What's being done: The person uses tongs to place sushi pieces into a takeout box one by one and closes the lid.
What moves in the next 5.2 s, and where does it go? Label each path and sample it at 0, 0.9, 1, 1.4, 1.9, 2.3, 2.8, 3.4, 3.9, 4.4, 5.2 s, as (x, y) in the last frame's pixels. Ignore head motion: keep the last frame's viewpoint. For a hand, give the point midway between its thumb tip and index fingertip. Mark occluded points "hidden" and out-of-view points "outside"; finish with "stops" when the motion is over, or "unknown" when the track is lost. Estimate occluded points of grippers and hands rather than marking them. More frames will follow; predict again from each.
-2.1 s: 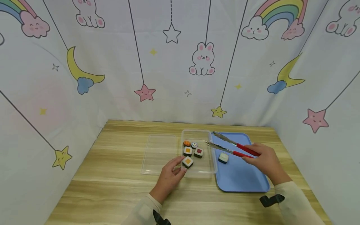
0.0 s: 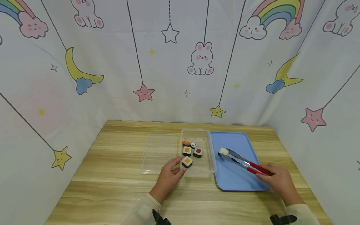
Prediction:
metal tongs with red handles: (249, 166) (234, 159) (233, 158) (225, 155) (221, 154) (220, 154) (228, 148) (269, 158) (268, 162) stops
square sushi with pale green center: (224, 153) (207, 148) (205, 149) (197, 153) (197, 157) (197, 161) stops
right hand: (252, 170) (238, 160) (236, 159) (227, 157) (224, 154) (223, 155) (231, 149) (268, 162) (268, 167) stops

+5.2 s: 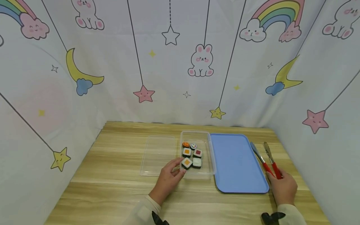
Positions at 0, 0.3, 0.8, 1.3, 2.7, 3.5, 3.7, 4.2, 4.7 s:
clear plastic lid: (159, 156) (159, 156) (159, 156) (159, 156) (159, 156) (154, 150) (156, 148) (167, 147) (173, 143)
left hand: (182, 163) (182, 163) (164, 154) (147, 150) (143, 149) (136, 146) (139, 144) (149, 141) (156, 138)
right hand: (269, 170) (270, 168) (228, 154) (169, 157) (165, 153) (162, 149) (168, 145) (181, 144) (188, 142)

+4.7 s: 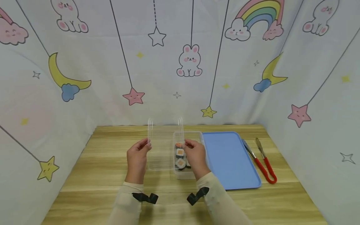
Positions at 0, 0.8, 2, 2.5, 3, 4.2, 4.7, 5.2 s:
clear plastic lid: (166, 144) (174, 136) (183, 138) (185, 144) (186, 146) (190, 150) stops
left hand: (147, 140) (154, 135) (162, 138) (164, 141) (167, 141) (174, 147) stops
right hand: (180, 142) (189, 136) (199, 135) (198, 138) (199, 141) (201, 146) stops

